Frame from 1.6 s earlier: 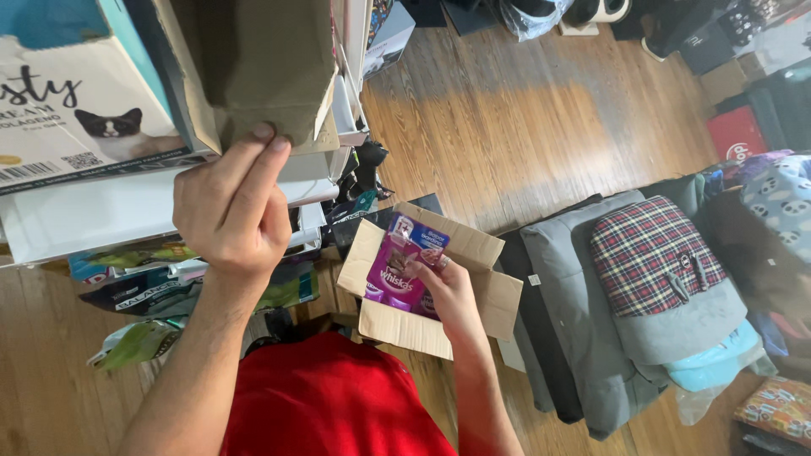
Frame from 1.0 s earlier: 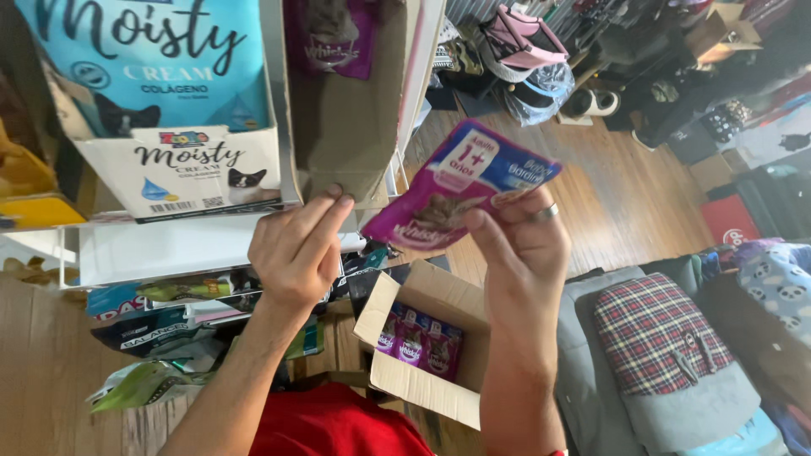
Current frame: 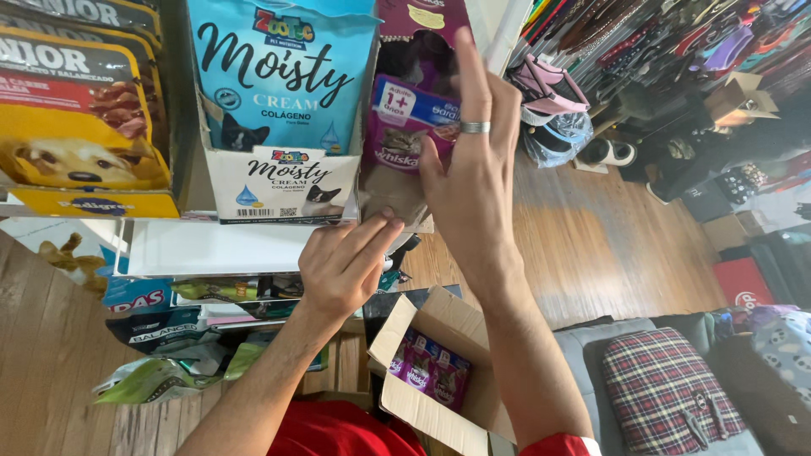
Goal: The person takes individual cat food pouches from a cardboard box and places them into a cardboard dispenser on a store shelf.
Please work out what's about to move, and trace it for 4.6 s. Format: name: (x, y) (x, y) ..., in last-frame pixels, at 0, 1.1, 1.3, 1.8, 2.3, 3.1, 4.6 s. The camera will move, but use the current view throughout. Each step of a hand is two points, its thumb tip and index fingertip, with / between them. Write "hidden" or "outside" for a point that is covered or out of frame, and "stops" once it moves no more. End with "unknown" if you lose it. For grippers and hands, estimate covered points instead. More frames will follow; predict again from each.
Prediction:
purple Whiskas cat food pouch: (411, 129) (416, 86) (415, 82) (421, 76) (416, 72) (401, 73) (402, 74)
left hand: (372, 236)/(397, 225) (368, 240)/(398, 227) (368, 239)/(398, 226) (366, 242)/(385, 239) (374, 242)/(395, 227) stops
right hand: (442, 138)/(490, 35) (387, 137)/(384, 136) (392, 135)/(387, 134) (380, 146)/(389, 88) (406, 139)/(390, 112) (385, 130)/(382, 127) (391, 135)/(382, 132)

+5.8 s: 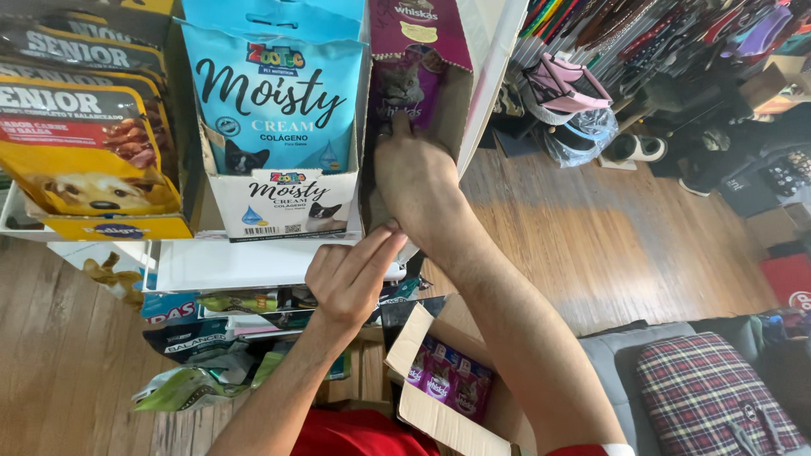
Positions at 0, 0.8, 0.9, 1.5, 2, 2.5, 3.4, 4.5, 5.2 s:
purple Whiskas cat food pouch: (404, 89) (405, 91) (405, 92) (409, 105) stops
purple Whiskas cat food pouch: (441, 374) (441, 374) (441, 374) (441, 374) (441, 374) (441, 374) (445, 373) (444, 352) (527, 238)
right hand: (396, 157)/(392, 150) (393, 169)/(390, 165) (394, 159)/(391, 153) (422, 225)/(411, 185) (492, 295)/(493, 280) (461, 351)/(465, 338) (437, 383)/(439, 380) (429, 380)/(459, 329) (460, 265)/(578, 222)

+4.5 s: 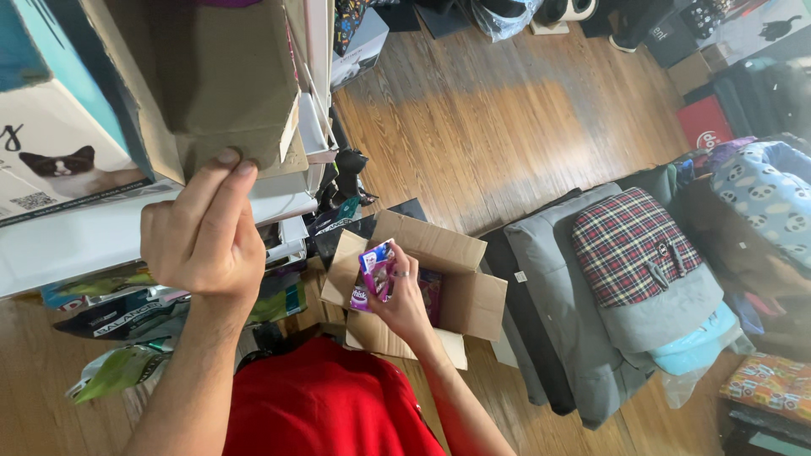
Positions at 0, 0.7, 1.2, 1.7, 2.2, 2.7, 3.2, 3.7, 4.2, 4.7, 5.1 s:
purple Whiskas cat food pouch: (379, 270) (393, 130) outside outside outside outside outside outside outside outside outside
left hand: (229, 169)/(250, 171) (244, 170)/(259, 158) (243, 176)/(255, 157) (236, 177)/(251, 153) (228, 168)/(258, 162) (220, 171)/(251, 155) (238, 196)/(250, 155) (226, 183)/(249, 158) (212, 185)/(243, 154) (214, 181)/(245, 170) (227, 174)/(252, 160)
right hand: (369, 300)/(390, 243) (329, 184)/(466, 93) (154, 28)/outside (191, 58)/outside (221, 80)/(195, 62) (210, 29)/outside (232, 53)/(228, 50) outside (210, 37)/(216, 45) (188, 109)/(192, 103) (382, 215)/(377, 212)

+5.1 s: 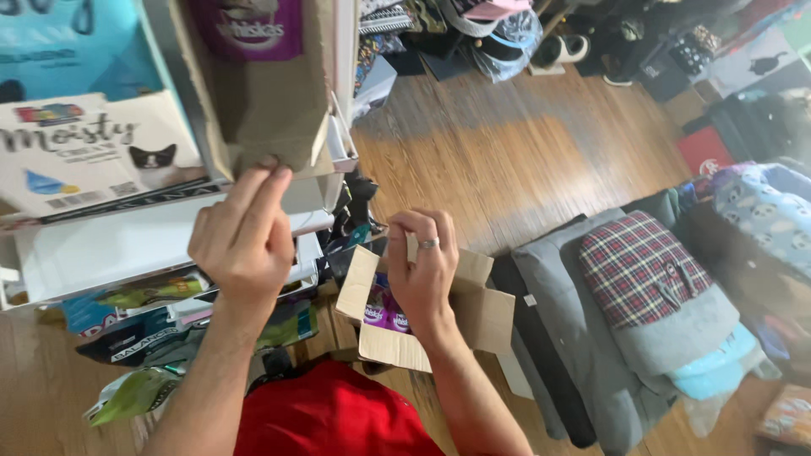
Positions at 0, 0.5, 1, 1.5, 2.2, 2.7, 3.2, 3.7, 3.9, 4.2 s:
purple Whiskas cat food pouch: (423, 317) (423, 317) (432, 318) (425, 303) (435, 151) outside (188, 17) (209, 5) outside outside
left hand: (263, 188)/(285, 175) (259, 201)/(274, 182) (257, 203)/(268, 182) (248, 205)/(277, 185) (259, 194)/(285, 173) (266, 194)/(283, 172) (267, 196)/(283, 177) (261, 199)/(282, 181) (261, 198)/(284, 179) (264, 193)/(284, 189)
right hand: (395, 224)/(390, 221) (400, 311)/(412, 297) (413, 325)/(443, 300) (414, 322)/(450, 287) (390, 199)/(520, 130) (217, 72)/outside (272, 48)/outside (244, 58)/outside (246, 123)/outside (259, 150)/(230, 102)

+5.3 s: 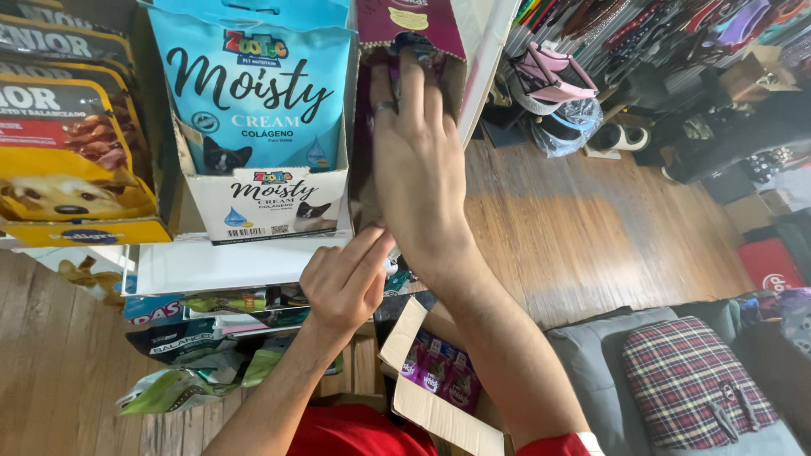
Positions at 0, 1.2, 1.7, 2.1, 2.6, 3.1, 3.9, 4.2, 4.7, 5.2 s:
purple Whiskas cat food pouch: (403, 71) (400, 120) (400, 120) (400, 120) (400, 120) (400, 120) (400, 120) (400, 120) (400, 120) hidden
purple Whiskas cat food pouch: (461, 381) (461, 381) (461, 381) (461, 381) (464, 383) (450, 365) (510, 277) (546, 194) (414, 115) (388, 105)
right hand: (393, 131)/(393, 112) (418, 288)/(399, 272) (453, 356)/(456, 345) (442, 370)/(455, 385) (436, 370)/(480, 366) (436, 376)/(468, 357) (463, 282)/(565, 251) (463, 195)/(692, 160) (381, 132)/(451, 60) (374, 146)/(414, 128)

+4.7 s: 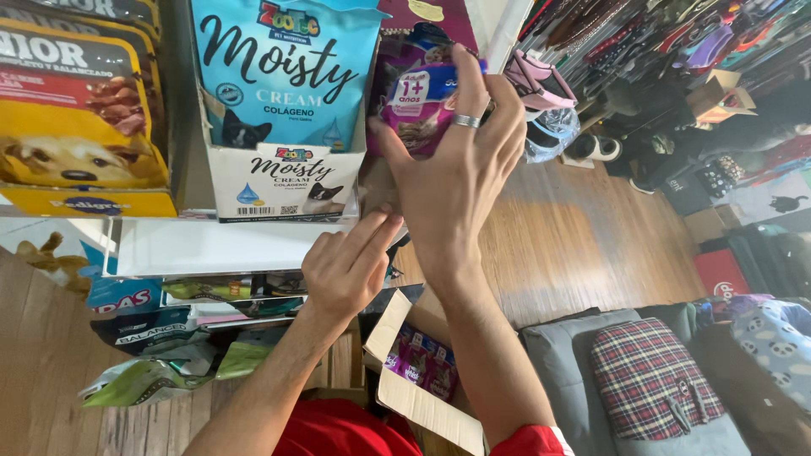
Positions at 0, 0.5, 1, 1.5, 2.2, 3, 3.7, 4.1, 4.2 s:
purple Whiskas cat food pouch: (424, 108) (402, 96) (410, 77) (403, 83) (404, 84) (403, 97) hidden hidden hidden
left hand: (380, 245)/(396, 219) (379, 244)/(397, 218) (369, 233)/(392, 225) (366, 237)/(392, 226) (369, 238)/(395, 222) (372, 237)/(394, 222) (376, 242)/(383, 224) stops
right hand: (386, 124)/(463, 57) (381, 136)/(424, 121) (377, 134)/(378, 137) (387, 149)/(378, 142) (390, 153)/(380, 143) (478, 268)/(484, 259) (433, 370)/(452, 377) (421, 370)/(428, 382) (417, 372)/(435, 381)

